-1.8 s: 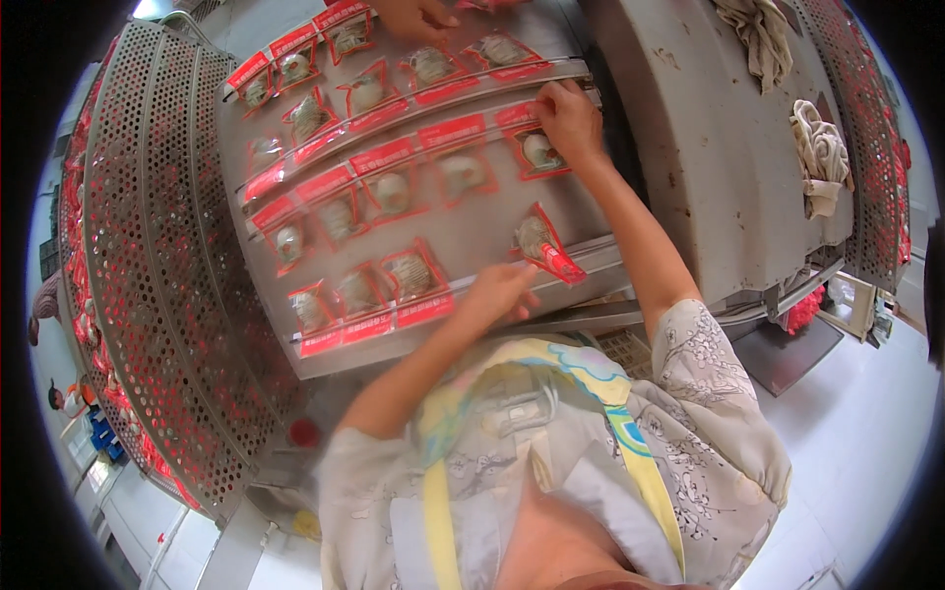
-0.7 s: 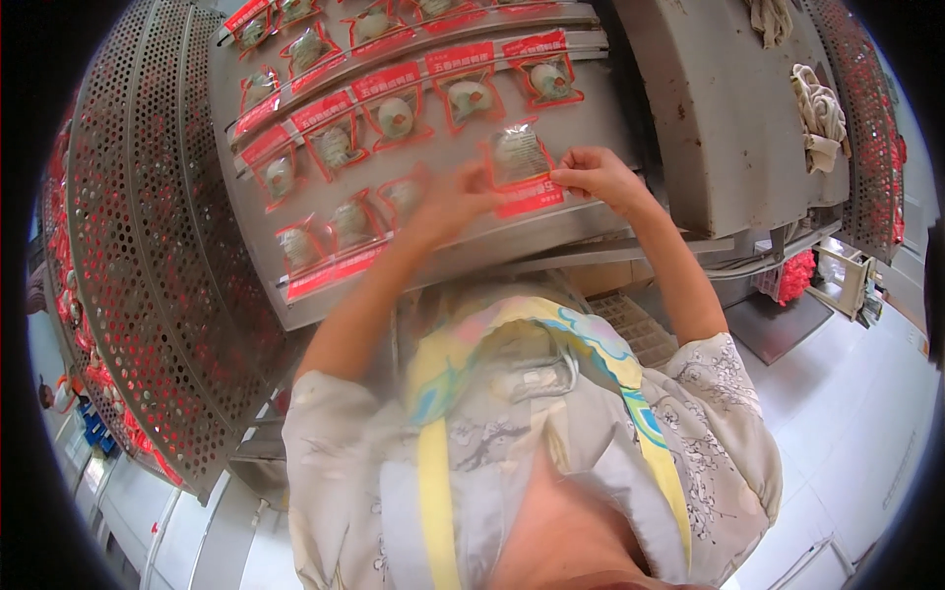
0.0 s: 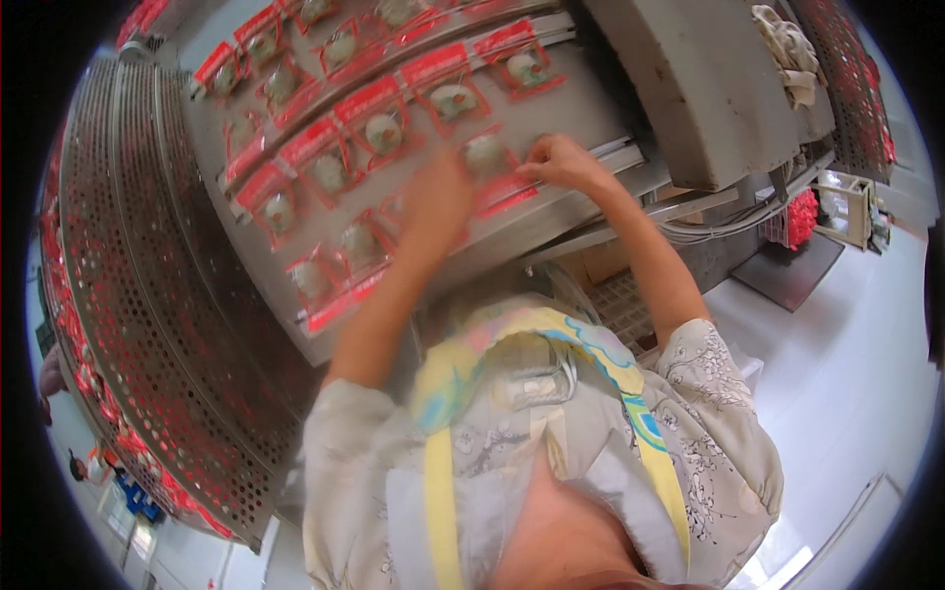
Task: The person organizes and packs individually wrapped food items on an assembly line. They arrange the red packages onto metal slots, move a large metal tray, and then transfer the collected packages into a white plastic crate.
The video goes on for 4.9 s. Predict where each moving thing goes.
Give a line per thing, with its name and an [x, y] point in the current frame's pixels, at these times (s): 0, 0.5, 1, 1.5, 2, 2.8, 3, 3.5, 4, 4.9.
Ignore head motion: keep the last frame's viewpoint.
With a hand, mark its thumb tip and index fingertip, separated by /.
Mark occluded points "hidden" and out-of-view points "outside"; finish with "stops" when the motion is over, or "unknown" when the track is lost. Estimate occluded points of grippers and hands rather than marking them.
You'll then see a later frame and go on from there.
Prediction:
red egg packet: [489, 162] [418, 105] stops
red egg packet: hidden hidden hidden [733, 389] [740, 210] [513, 71] [508, 68] [507, 75] [507, 76] [485, 75]
left hand: [469, 187]/[451, 170] [489, 206]/[497, 183] [474, 180]/[470, 160] [474, 134]/[473, 116] [685, 212]/[691, 233] [515, 99]/[508, 106] [504, 99]/[481, 84] [499, 109]/[471, 87] [510, 115]/[501, 93] [515, 118]/[533, 97]
right hand: [520, 177]/[530, 173] [593, 234]/[597, 227] [718, 395]/[711, 400] [725, 396]/[725, 396] [735, 242]/[741, 244] [543, 84]/[548, 94] [537, 88]/[545, 88] [539, 97]/[551, 97] [541, 95]/[548, 94] [621, 200]/[618, 192]

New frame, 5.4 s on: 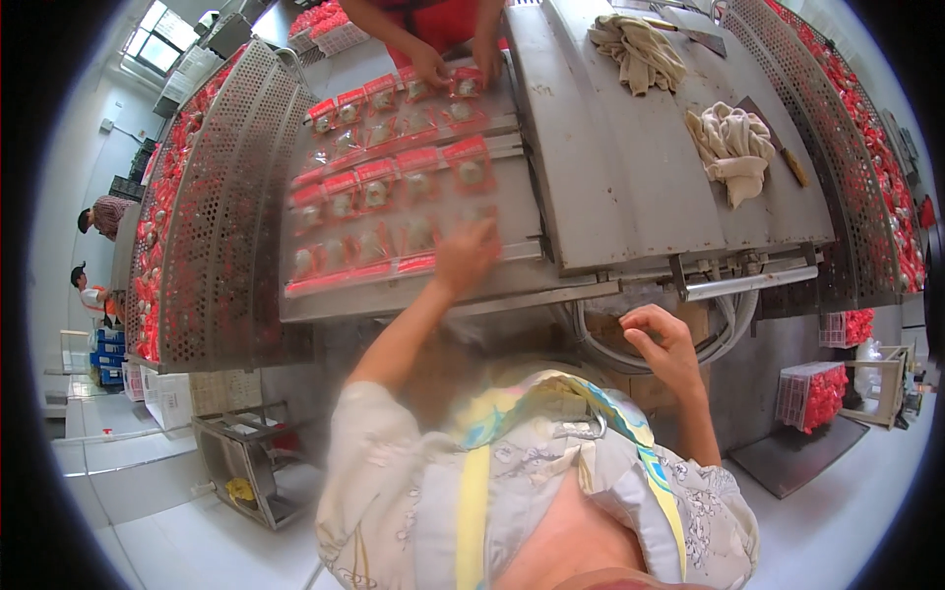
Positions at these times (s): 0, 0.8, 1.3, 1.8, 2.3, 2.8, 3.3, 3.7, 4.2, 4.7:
steel vacuum sealer lid with handle: [672, 125] [672, 125] [672, 125] [653, 124] [654, 109] [650, 94] [584, 107] [406, 137] [391, 188] [432, 198]
left hand: [490, 243]/[493, 223] [445, 141]/[448, 131] [506, 332]/[505, 319] [520, 343]/[520, 328] [494, 380]/[496, 368] [485, 378]/[485, 354] [596, 422]/[603, 390] [413, 417]/[376, 376] [368, 354]/[351, 354] [372, 356]/[353, 351]
right hand: [626, 336]/[627, 328] [711, 325]/[713, 323] [796, 295]/[783, 261] [805, 273]/[804, 257] [808, 263]/[807, 248] [808, 257]/[810, 247] [778, 347]/[781, 338] [610, 372]/[614, 362] [487, 354]/[492, 344] [483, 356]/[489, 355]

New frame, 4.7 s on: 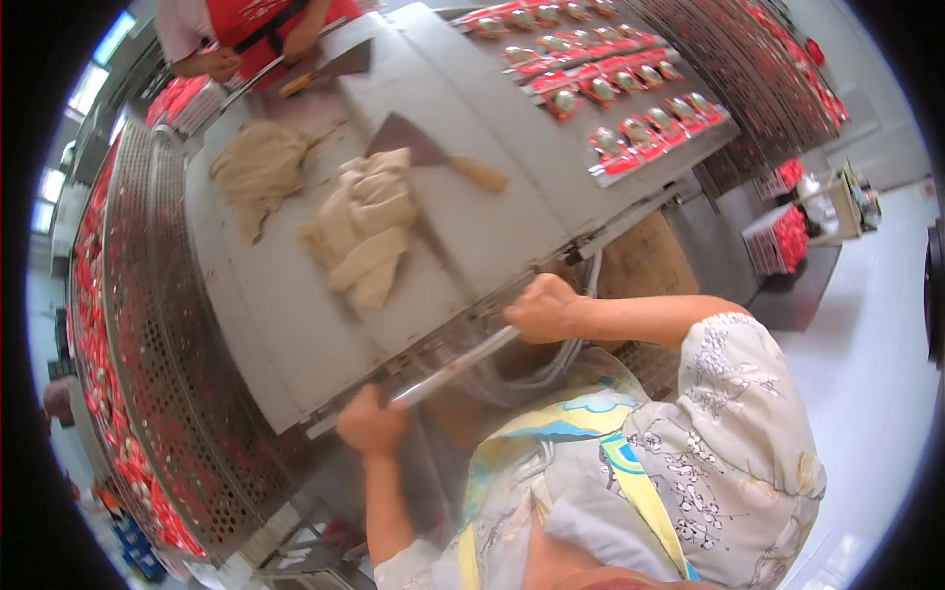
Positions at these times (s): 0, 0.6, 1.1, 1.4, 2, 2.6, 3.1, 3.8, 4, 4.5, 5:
steel vacuum sealer lid with handle: [376, 199] [393, 149] stops
bunch of sealed red egg packets: [659, 130] [659, 130] [659, 130] [650, 132] [651, 138] [778, 32] [753, 44] hidden hidden hidden hidden
bunch of sealed red egg packets: [613, 81] [613, 81] [613, 81] [613, 81] [613, 81] [613, 81] [613, 81] [613, 81] [613, 81] [606, 87] [632, 109]
left hand: [407, 395]/[379, 404] [619, 221]/[600, 197] [635, 144]/[597, 122] [637, 133]/[609, 123] [638, 109]/[632, 112] [786, 28]/[773, 18] [756, 46]/[740, 36] [659, 85]/[646, 71] [601, 95]/[571, 81] [602, 93]/[564, 83] [628, 92]/[613, 92]
right hand: [524, 324]/[531, 319] [678, 264]/[672, 218] [701, 146]/[706, 114] [672, 125]/[666, 103] [659, 110]/[634, 117] [792, 36]/[782, 30] [775, 59]/[770, 51] [771, 42]/[775, 39] [734, 9]/outside [631, 90]/[636, 75] [646, 96]/[636, 104]

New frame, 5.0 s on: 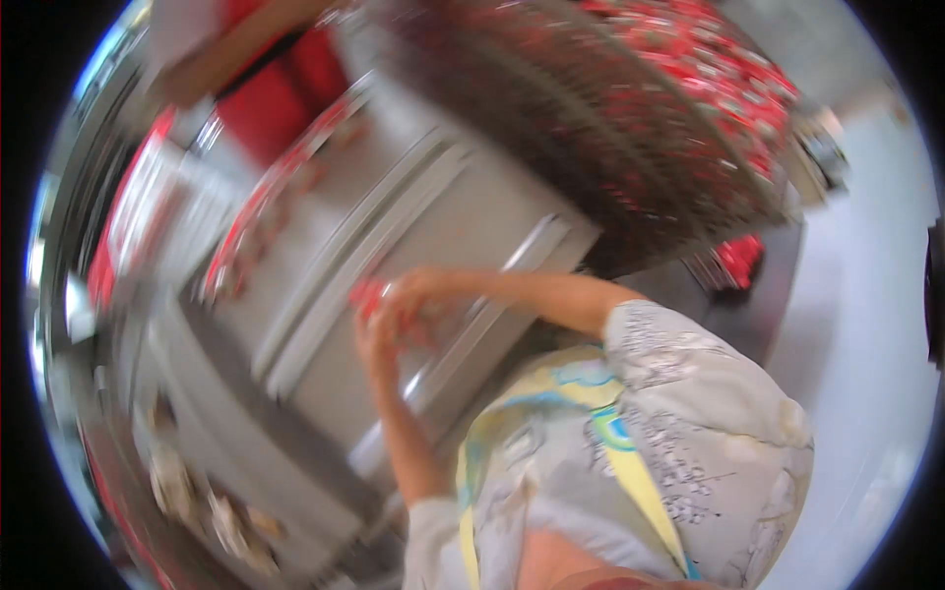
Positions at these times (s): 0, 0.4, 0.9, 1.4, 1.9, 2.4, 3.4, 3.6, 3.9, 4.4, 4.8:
bunch of sealed red egg packets: [399, 310] [435, 122] [738, 101] [703, 101] hidden hidden hidden hidden hidden hidden hidden
bunch of loose red egg packets: hidden hidden hidden hidden hidden hidden [616, 587] [616, 587] [610, 577] [606, 561] [603, 564]
left hand: [374, 311]/[369, 297] [433, 112]/[450, 98] [778, 78]/[766, 86] [753, 183]/[758, 141] [764, 151]/[764, 109] [765, 132]/[767, 124] [643, 568]/[670, 561] [632, 556]/[669, 548] [621, 539]/[653, 543] [624, 529]/[627, 534] [595, 549]/[609, 553]
right hand: [395, 309]/[394, 314] [496, 108]/[501, 117] [767, 78]/[751, 81] [723, 77]/[724, 69] [812, 183]/[817, 169] [710, 432]/[703, 430] outside outside [587, 589]/outside [585, 565]/[589, 573] [592, 565]/[591, 572]

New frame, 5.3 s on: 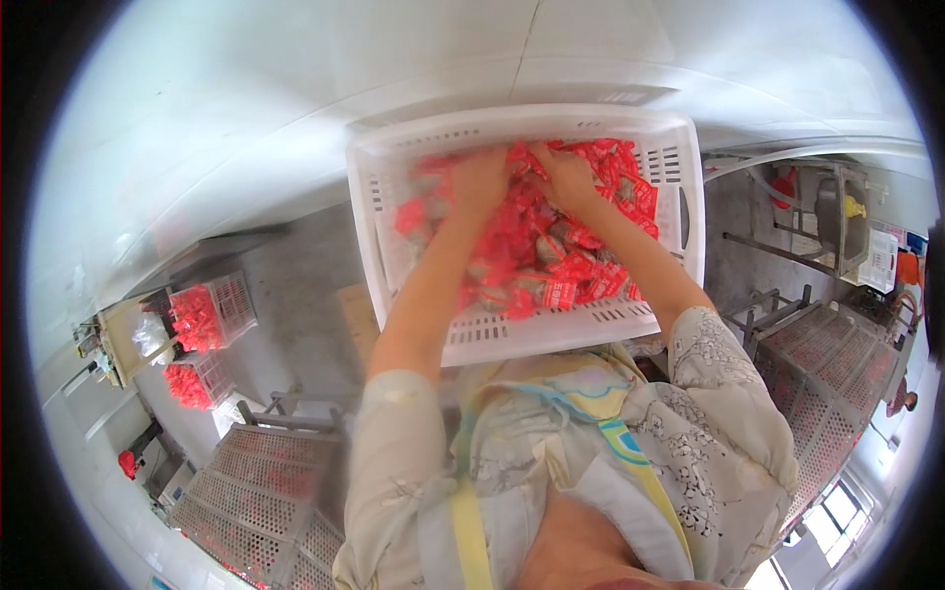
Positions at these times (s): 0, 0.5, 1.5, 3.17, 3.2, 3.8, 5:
bunch of loose red egg packets: [521, 177] [524, 195] [240, 487] [559, 509] stops
red egg packet: hidden hidden hidden [656, 563] [658, 561] [693, 530] [737, 486]
left hand: [511, 167]/[499, 155] [520, 202]/[501, 197] [248, 490]/[250, 497] [631, 499]/[625, 520] [633, 498]/[628, 518] [673, 469]/[673, 489] [719, 449]/[718, 444]
right hand: [528, 182]/[531, 151] [554, 213]/[558, 200] [242, 477]/[236, 486] [490, 547]/[478, 544] [492, 552]/[479, 551] [646, 478]/[634, 485] [700, 475]/[690, 462]

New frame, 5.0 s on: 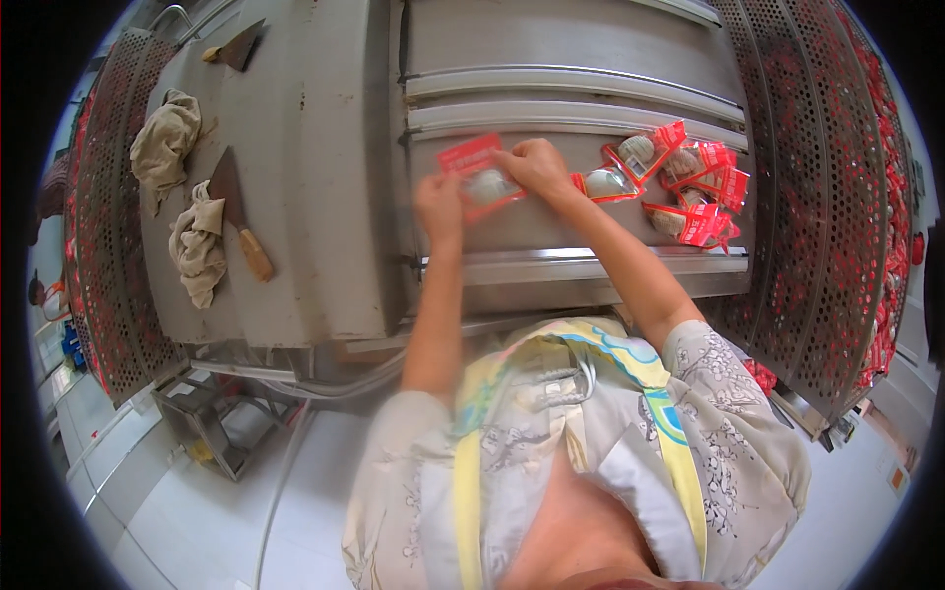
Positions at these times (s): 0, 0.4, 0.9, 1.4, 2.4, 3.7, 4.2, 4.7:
red egg packet: [481, 177] [477, 164] [473, 147] [461, 142] [475, 149] stops
red egg packet: [602, 183] [602, 183] [602, 183] [602, 183] [563, 162] [544, 147] [556, 151] [556, 151]
red egg packet: [645, 150] [645, 150] [645, 150] [645, 150] [645, 150] [645, 150] [637, 179] [613, 232]
left hand: [447, 171]/[447, 176] [442, 154]/[446, 161] [441, 143]/[431, 145] [437, 148]/[422, 147] [548, 161]/[545, 156] [553, 178]/[557, 155] [615, 192]/[609, 190] [609, 223]/[606, 240]
right hand: [495, 154]/[506, 169] [491, 139]/[499, 156] [500, 134]/[500, 148] [494, 101]/[501, 97] [572, 148]/[565, 153] [578, 118]/[589, 112] [648, 175]/[661, 169] [642, 240]/[636, 250]

